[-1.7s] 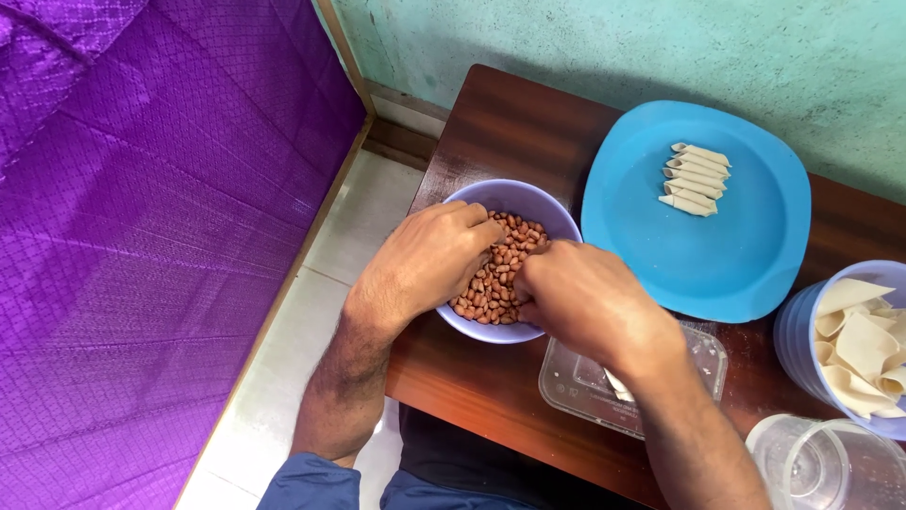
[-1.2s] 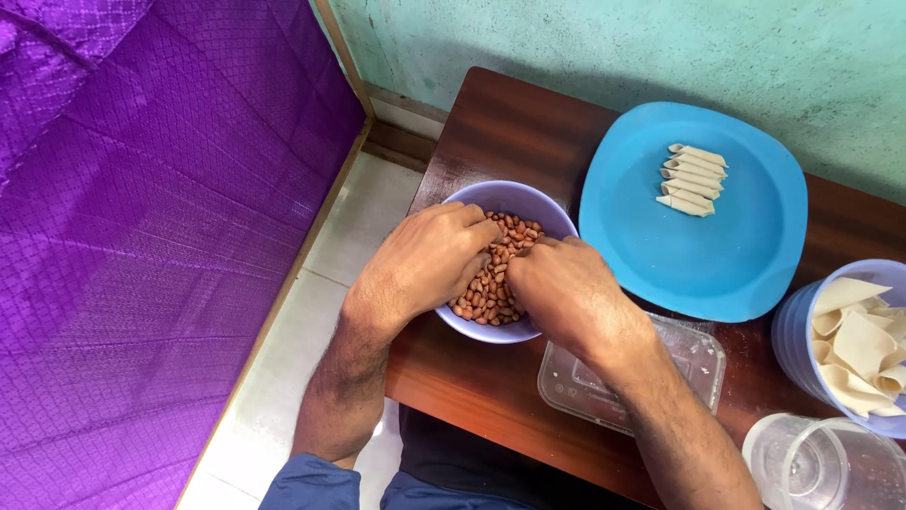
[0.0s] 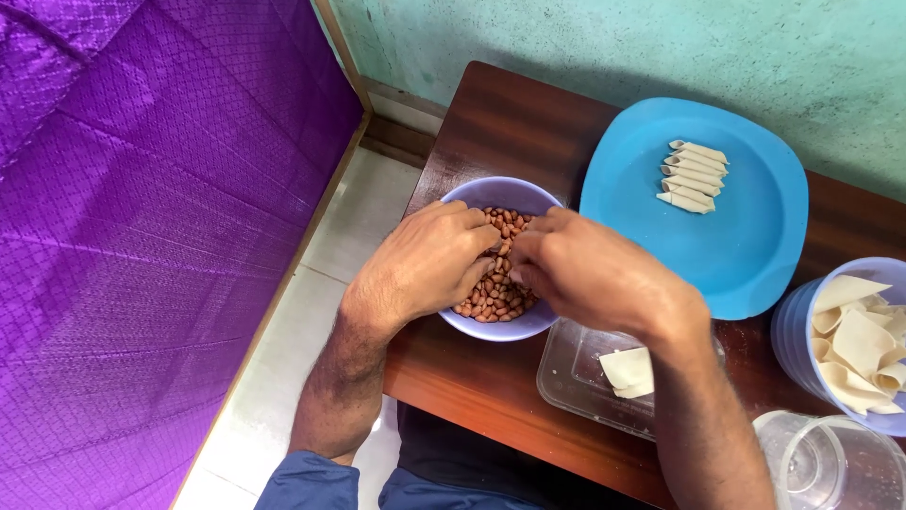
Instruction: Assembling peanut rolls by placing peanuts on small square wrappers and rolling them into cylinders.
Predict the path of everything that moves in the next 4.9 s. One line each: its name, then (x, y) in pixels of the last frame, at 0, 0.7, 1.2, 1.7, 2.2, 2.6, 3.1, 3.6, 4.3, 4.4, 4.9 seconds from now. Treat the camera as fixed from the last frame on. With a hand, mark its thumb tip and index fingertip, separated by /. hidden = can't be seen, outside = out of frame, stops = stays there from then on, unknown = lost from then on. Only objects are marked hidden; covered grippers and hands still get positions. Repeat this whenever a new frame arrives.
left hand: (485, 263)/(489, 241) (495, 305)/(513, 263) (479, 252)/(488, 242) (478, 247)/(485, 236) (479, 246)/(486, 232) (490, 251)/(493, 243) (494, 284)/(495, 263) (504, 303)/(519, 262) (485, 262)/(501, 246) (502, 265)/(525, 257) (496, 248)/(487, 269)
right hand: (529, 279)/(531, 272) (554, 258)/(548, 267) (545, 268)/(539, 272) (520, 310)/(507, 258) (528, 277)/(515, 264) (531, 241)/(520, 242) (534, 248)/(523, 244) (547, 238)/(542, 232) (560, 244)/(554, 241) (564, 243)/(557, 240) (553, 240)/(566, 253)

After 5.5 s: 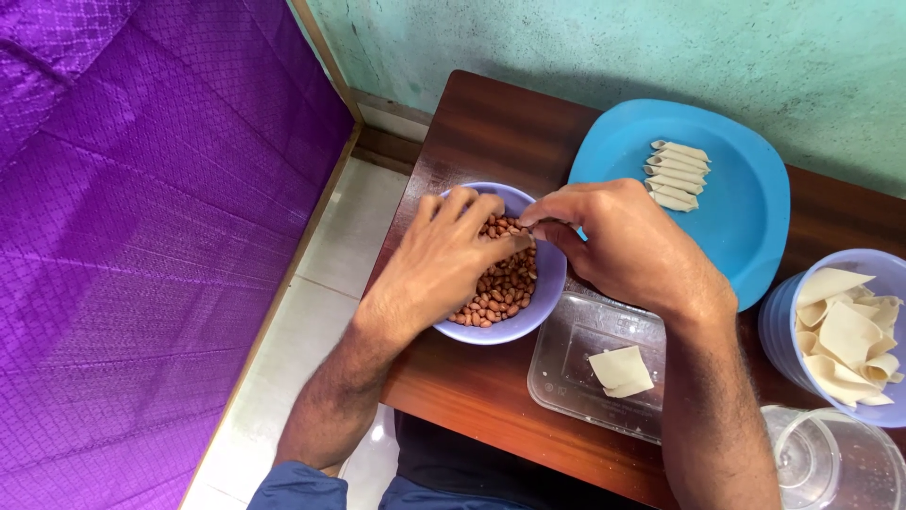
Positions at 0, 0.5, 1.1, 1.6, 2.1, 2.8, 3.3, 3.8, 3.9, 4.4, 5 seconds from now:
left hand: (490, 244)/(509, 249) (478, 256)/(467, 274) (490, 214)/(486, 214) (468, 205)/(456, 203) (463, 213)/(457, 208) (466, 230)/(459, 221) (471, 238)/(463, 236) (471, 231)/(459, 230) (465, 229)/(456, 227) (460, 225)/(452, 219) (455, 213)/(447, 213)
right hand: (545, 236)/(537, 236) (533, 225)/(551, 243) (502, 225)/(507, 227) (489, 306)/(466, 253) (501, 244)/(480, 238) (511, 249)/(500, 250) (508, 231)/(496, 230) (508, 254)/(497, 253) (506, 259)/(492, 254) (513, 266)/(503, 260) (475, 312)/(445, 277)

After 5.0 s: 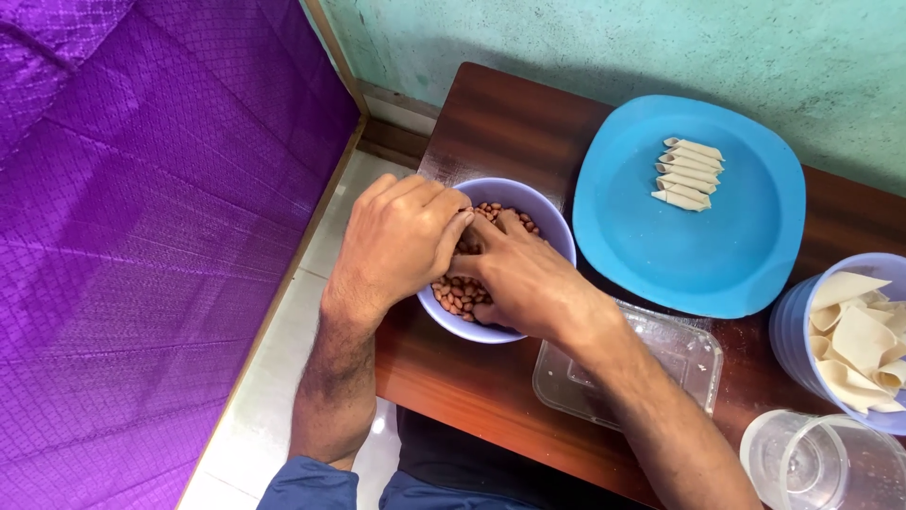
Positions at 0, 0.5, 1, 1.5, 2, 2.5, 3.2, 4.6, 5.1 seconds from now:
left hand: (465, 210)/(456, 210) (474, 229)/(462, 226) (476, 271)/(476, 252) (485, 264)/(490, 254) (475, 252)/(484, 241) (477, 258)/(485, 249) (485, 251)/(492, 237) (594, 319)/(613, 327) (648, 445)/(648, 426)
right hand: (483, 311)/(453, 275) (515, 252)/(493, 243) (515, 238)/(508, 242) (530, 252)/(522, 252) (524, 294)/(514, 285) (526, 257)/(520, 255) (528, 255)/(526, 250) outside (683, 461)/(690, 442)

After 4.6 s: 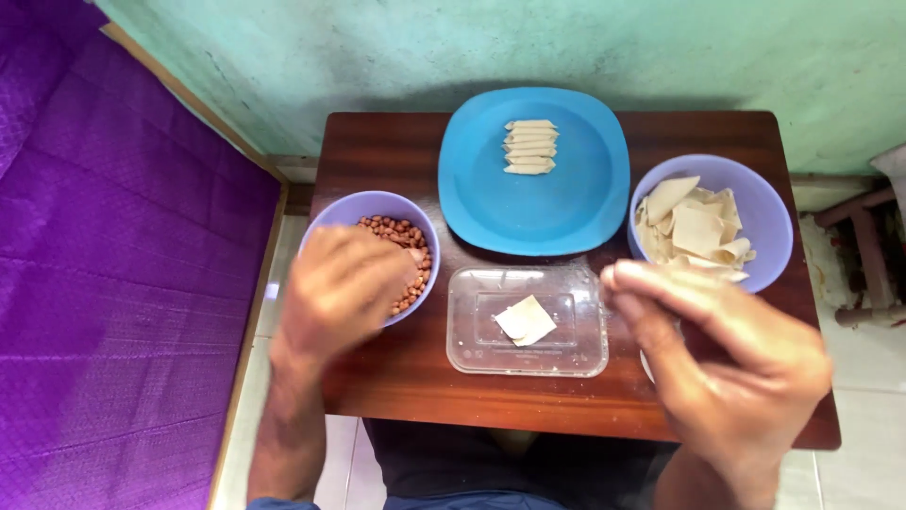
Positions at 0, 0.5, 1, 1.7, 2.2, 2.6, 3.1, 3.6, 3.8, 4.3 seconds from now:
left hand: (405, 264)/(410, 263) (521, 360)/(518, 346) (515, 360)/(509, 350) (514, 353)/(508, 347) (515, 353)/(512, 347) stops
right hand: (623, 303)/(632, 273) (546, 362)/(543, 344) (533, 360)/(527, 345) stops

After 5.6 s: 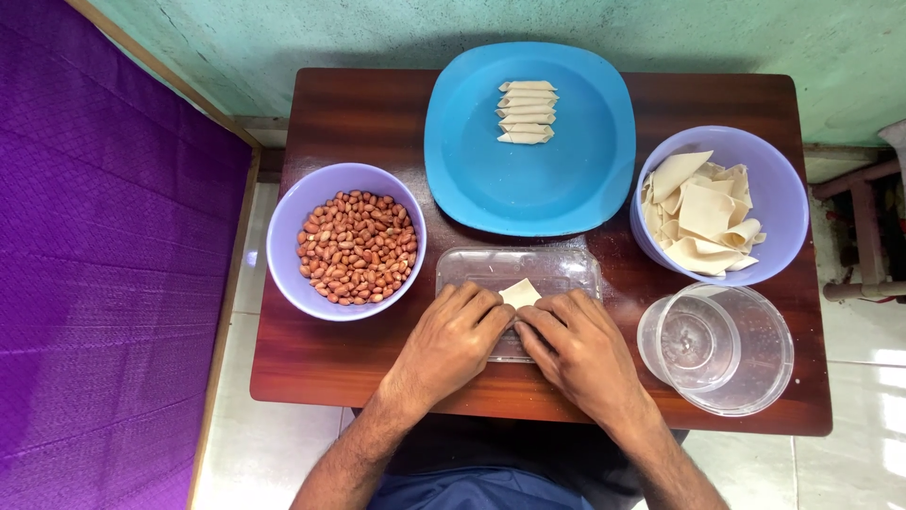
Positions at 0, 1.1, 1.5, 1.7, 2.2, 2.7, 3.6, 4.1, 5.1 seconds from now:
left hand: (500, 318)/(506, 310) (498, 318)/(506, 308) (499, 310)/(507, 302) (499, 312)/(505, 306) (503, 310)/(507, 303) stops

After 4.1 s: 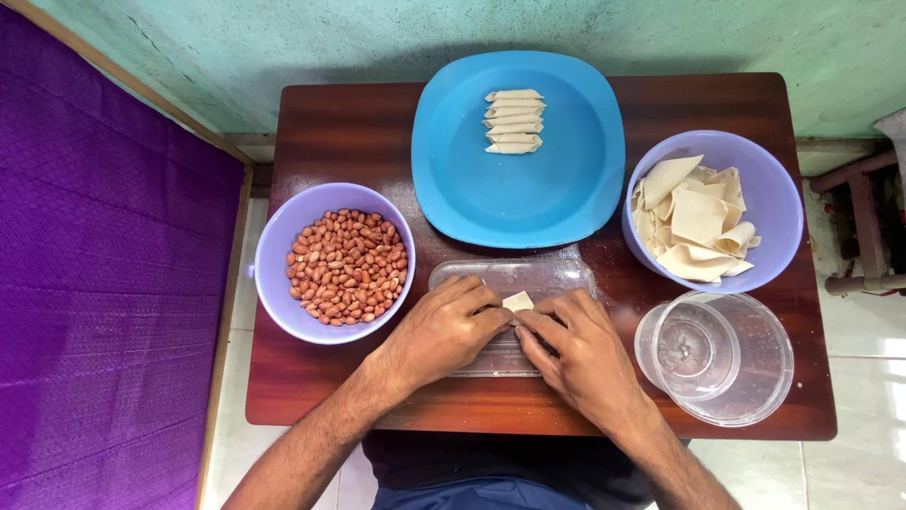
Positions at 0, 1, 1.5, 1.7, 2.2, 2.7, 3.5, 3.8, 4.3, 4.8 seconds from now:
left hand: (497, 322)/(502, 315) (496, 318)/(503, 311) (503, 315)/(506, 306) (505, 315)/(509, 304) (506, 310)/(511, 300) (506, 308)/(508, 302) (509, 303)/(505, 304) (511, 301)/(506, 300) stops
right hand: (523, 335)/(519, 315) (524, 330)/(521, 313) (526, 332)/(525, 312) (527, 330)/(525, 309) (527, 328)/(528, 311) (527, 322)/(528, 303) (529, 313)/(525, 298) (528, 312)/(527, 304) (526, 312)/(529, 301) (521, 311)/(523, 297)

